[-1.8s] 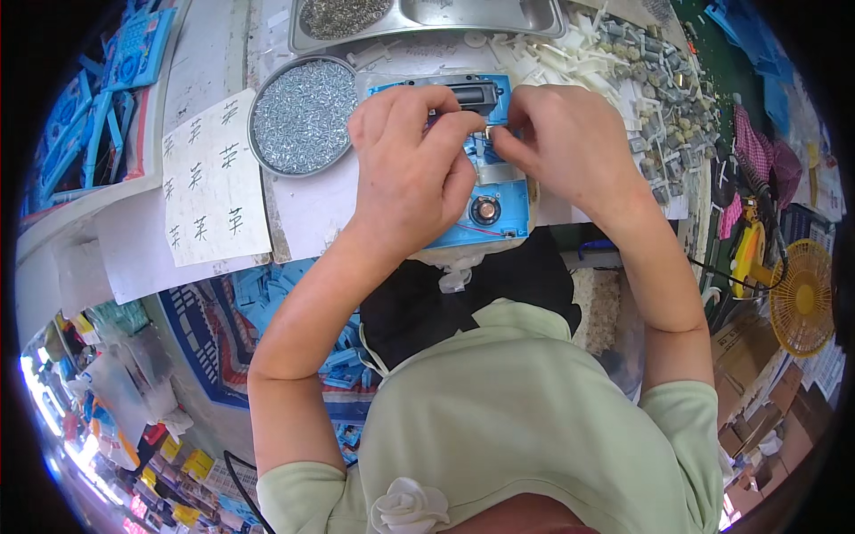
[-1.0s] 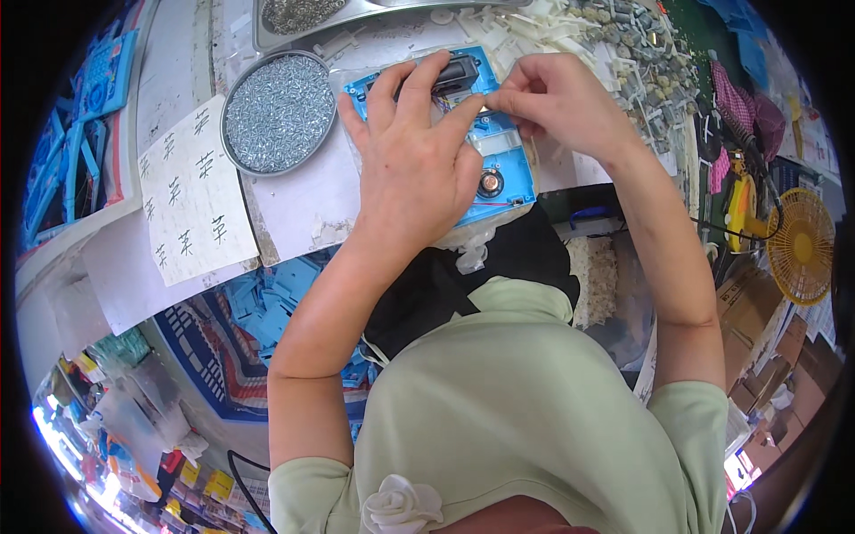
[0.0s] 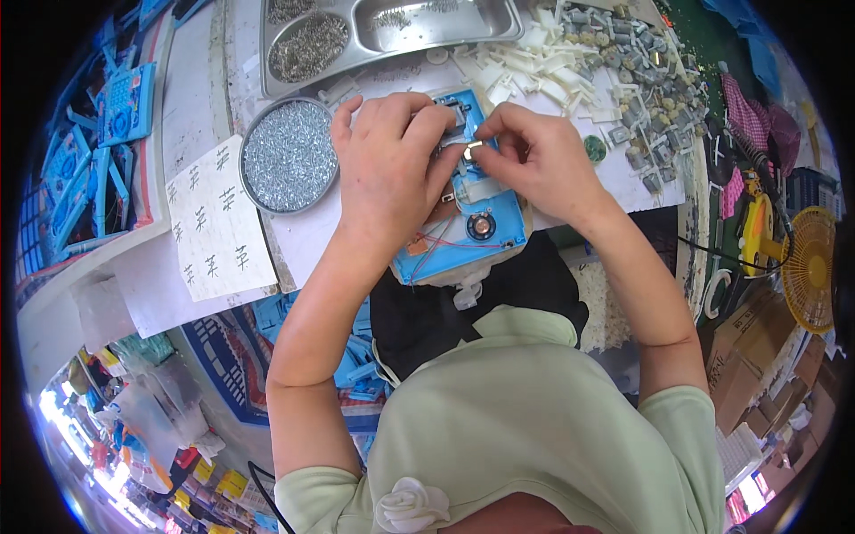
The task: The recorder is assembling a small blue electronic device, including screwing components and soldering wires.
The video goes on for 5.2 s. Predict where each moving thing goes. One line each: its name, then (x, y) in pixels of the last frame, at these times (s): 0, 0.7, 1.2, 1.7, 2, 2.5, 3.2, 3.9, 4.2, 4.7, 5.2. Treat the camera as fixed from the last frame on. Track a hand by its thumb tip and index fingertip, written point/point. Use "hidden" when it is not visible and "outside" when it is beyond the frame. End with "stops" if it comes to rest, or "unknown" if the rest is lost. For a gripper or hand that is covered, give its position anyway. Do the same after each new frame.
blue plastic back cover: hidden outside outside (471, 62) (443, 149) (462, 162) (445, 175) (443, 166) (441, 164) (440, 159) (438, 185)
left hand: (452, 148)/(443, 121) (450, 158)/(438, 110) (442, 158)/(429, 108) (350, 126)/(408, 116) (321, 140)/(301, 84) (441, 199)/(364, 126) (420, 230)/(364, 181) (433, 283)/(426, 285) (438, 279)/(428, 283) (436, 284)/(425, 283) (301, 171)/(293, 169)
right hand: (477, 161)/(487, 142) outside/(701, 1) unknown

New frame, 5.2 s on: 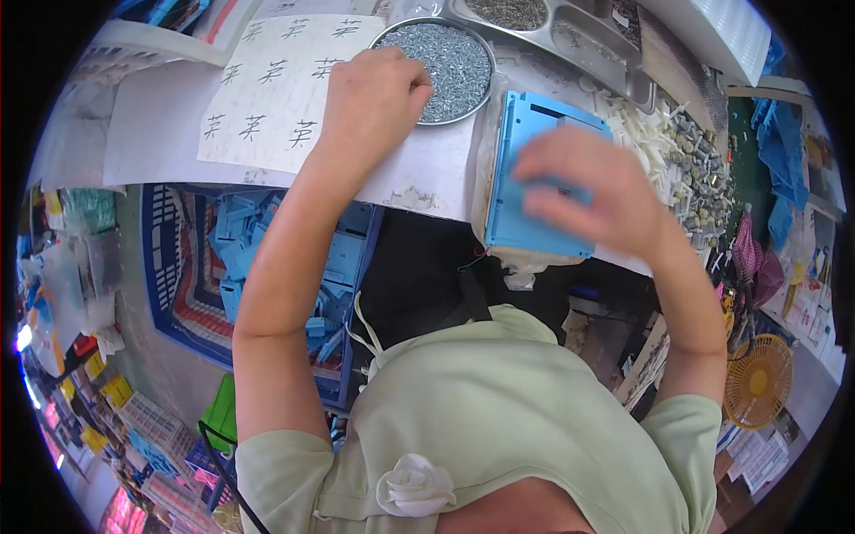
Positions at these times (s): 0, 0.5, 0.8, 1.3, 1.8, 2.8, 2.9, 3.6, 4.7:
left hand: (426, 88)/(418, 82) (481, 108)/(470, 106) (526, 118)/(501, 112) (522, 127)/(492, 124) (423, 77)/(417, 72) (476, 85)/(470, 78) (498, 105)/(494, 98) (548, 184)/(565, 178) unknown
right hand: (527, 189)/(522, 158) (450, 49)/(456, 46) (525, 39)/(523, 36) (606, 128)/(602, 124) (460, 55)/(467, 50) (601, 184)/(603, 177) (600, 184)/(602, 176) (644, 241)/(651, 225) (805, 354)/(810, 351)

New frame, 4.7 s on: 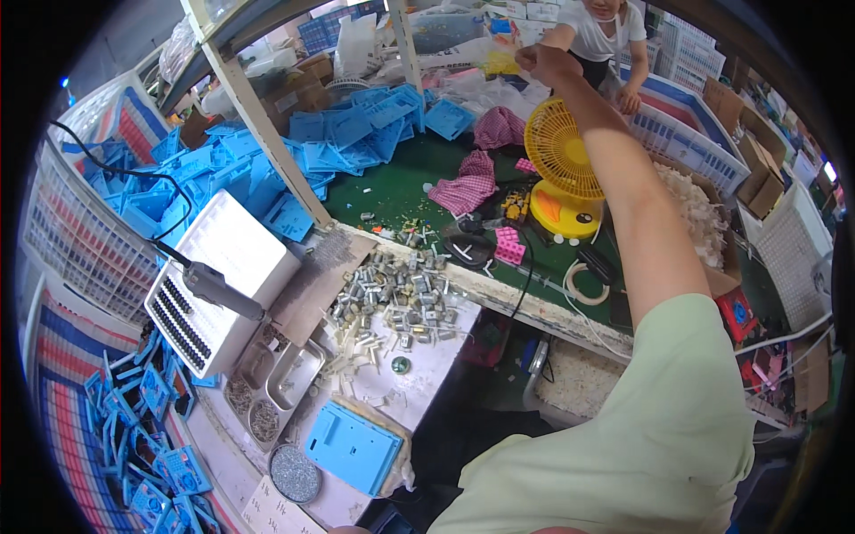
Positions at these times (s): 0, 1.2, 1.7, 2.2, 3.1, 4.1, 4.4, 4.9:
gray electric screwdriver: (218, 290) (218, 290) (224, 286) (204, 401) (210, 424) (213, 422) (225, 435) (210, 416)
thin dark screwdriver bit: hidden (227, 394) (255, 385) (252, 499) hidden hidden hidden (266, 508)
long dark screwdriver bit: hidden (319, 483) (266, 470) (230, 485) (237, 502) (241, 502) (263, 511) (260, 518)
left hand: outside (331, 490)/(336, 483) (273, 468)/(277, 467) (241, 490)/(254, 488) (254, 497)/(259, 505) (257, 496)/(262, 504) (274, 502)/(280, 514) (266, 517)/(278, 509)
right hand: (531, 69)/(527, 59) (302, 443)/(275, 442) (255, 342)/(241, 339) (247, 448)/(225, 440) (256, 479)/(232, 454) (258, 479)/(240, 440) (270, 481)/(246, 460) (262, 478)/(241, 447)

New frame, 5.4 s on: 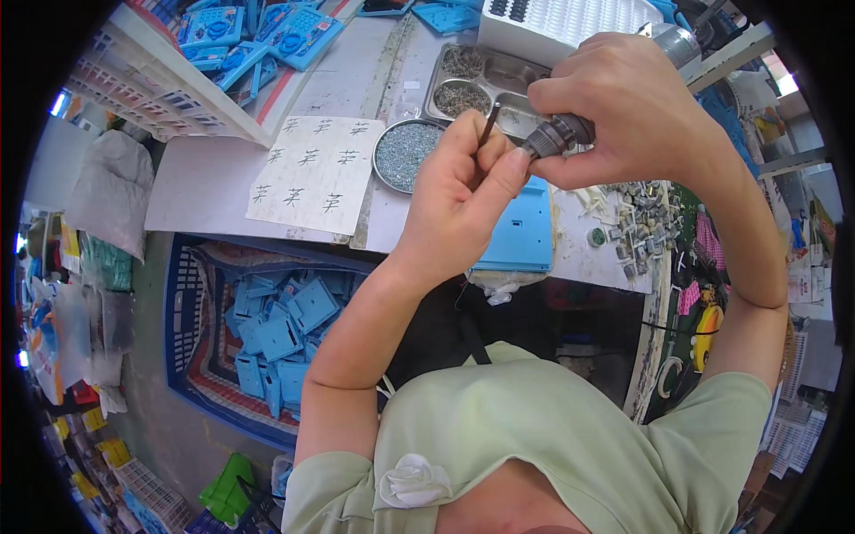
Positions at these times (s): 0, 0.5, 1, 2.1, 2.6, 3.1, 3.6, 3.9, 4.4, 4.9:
gray electric screwdriver: (617, 88) (614, 87) (623, 98) (615, 92) (632, 71) (636, 74) (648, 77) (597, 54) stops
thin dark screwdriver bit: (491, 166) (493, 178) (531, 182) (533, 178) (520, 187) (479, 188) (479, 198) (500, 219) (492, 227) (498, 222)
long dark screwdriver bit: (489, 125) (450, 134) (500, 148) (518, 156) (496, 182) (459, 174) (463, 181) (483, 195) (487, 204) (477, 203)
left hand: (521, 156)/(492, 167) (465, 154)/(468, 180) (512, 161)/(518, 196) (521, 173)/(525, 209) (508, 192)/(503, 221) (453, 184)/(478, 224) (454, 191)/(484, 232) (474, 204)/(502, 247) (476, 218)/(496, 260) (477, 216)/(492, 248)
right hand: (553, 155)/(564, 111) (550, 157)/(555, 108) (557, 162)/(576, 121) (559, 172)/(551, 115) (576, 141)/(572, 92) (571, 128)/(575, 101) (594, 124)/(597, 115) (498, 188)/(523, 198) (489, 220)/(499, 222) (494, 206)/(489, 214)

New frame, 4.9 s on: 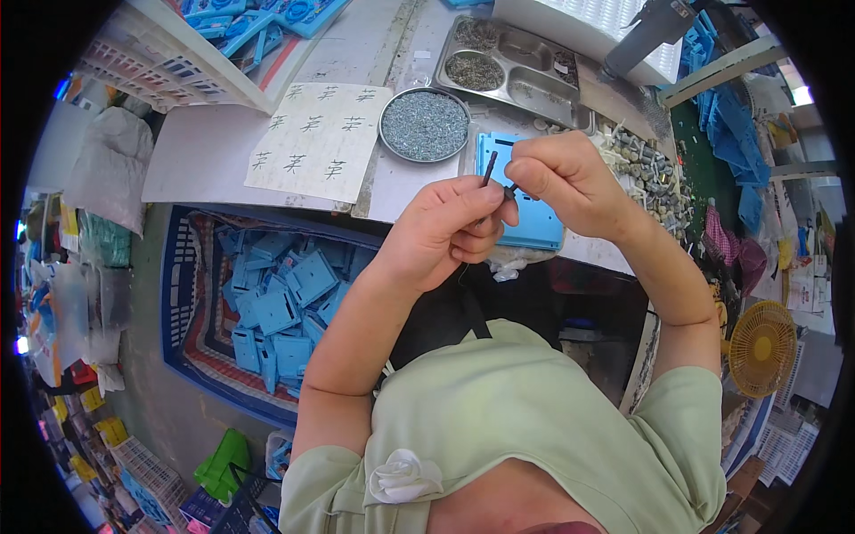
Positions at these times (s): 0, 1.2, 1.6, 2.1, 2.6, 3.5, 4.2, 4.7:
gray electric screwdriver: (651, 32) (651, 32) (651, 32) (651, 32) (651, 32) (651, 32) (643, 17) (637, 25)
thin dark screwdriver bit: (510, 191) (506, 207) (500, 212) (492, 218) (482, 231) (405, 198) (398, 184) (398, 184)
long dark screwdriver bit: (489, 170) (480, 192) (497, 181) (480, 184) (485, 193) (366, 197) (437, 186) (512, 160)
left hand: (488, 182)/(503, 218) (490, 216)/(489, 238) (493, 194)/(503, 233) (480, 197)/(484, 236) (475, 207)/(478, 243) (375, 204)/(389, 232) (444, 196)/(451, 224) (507, 183)/(503, 216)
right hand: (508, 173)/(501, 182) (515, 197)/(529, 205) (508, 217)/(516, 213) (506, 212)/(513, 212) (495, 221)/(503, 214) (423, 190)/(419, 176) (607, 55)/(603, 41) (588, 88)/(593, 40)

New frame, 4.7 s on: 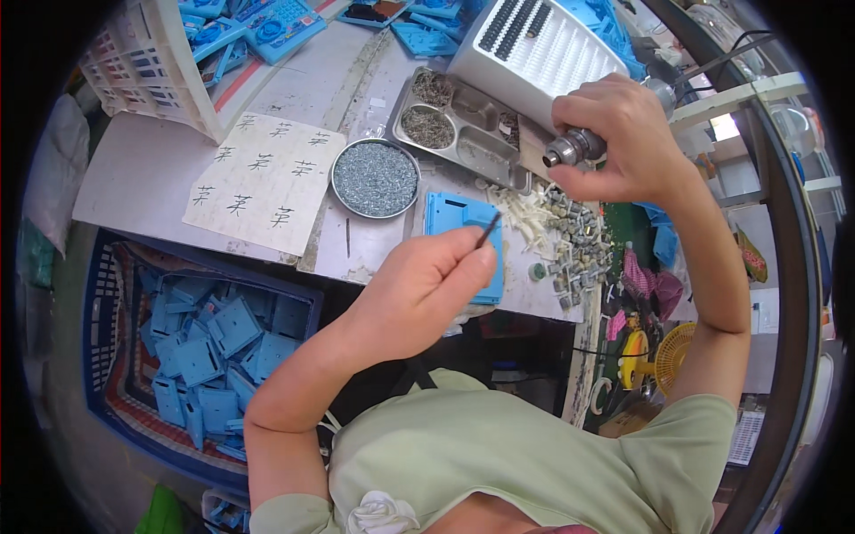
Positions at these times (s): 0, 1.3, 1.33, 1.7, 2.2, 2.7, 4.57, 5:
gray electric screwdriver: (617, 120) (620, 146) (620, 147) (616, 149) (614, 138) (572, 108) (625, 128) (621, 132)
long dark screwdriver bit: (488, 231) (541, 200) (541, 201) (546, 202) (526, 198) (486, 192) (519, 176) (516, 183)
left hand: (485, 253)/(473, 282) (527, 229)/(501, 245) (529, 230)/(502, 245) (530, 229)/(500, 242) (514, 224)/(487, 241) (479, 220)/(454, 243) (503, 201)/(473, 211) (508, 209)/(470, 228)
right hand: (558, 168)/(569, 124) (575, 198)/(587, 146) (575, 198)/(587, 146) (567, 199)/(579, 145) (548, 205)/(567, 142) (517, 152)/(540, 107) (537, 169)/(548, 126) (535, 178)/(547, 134)

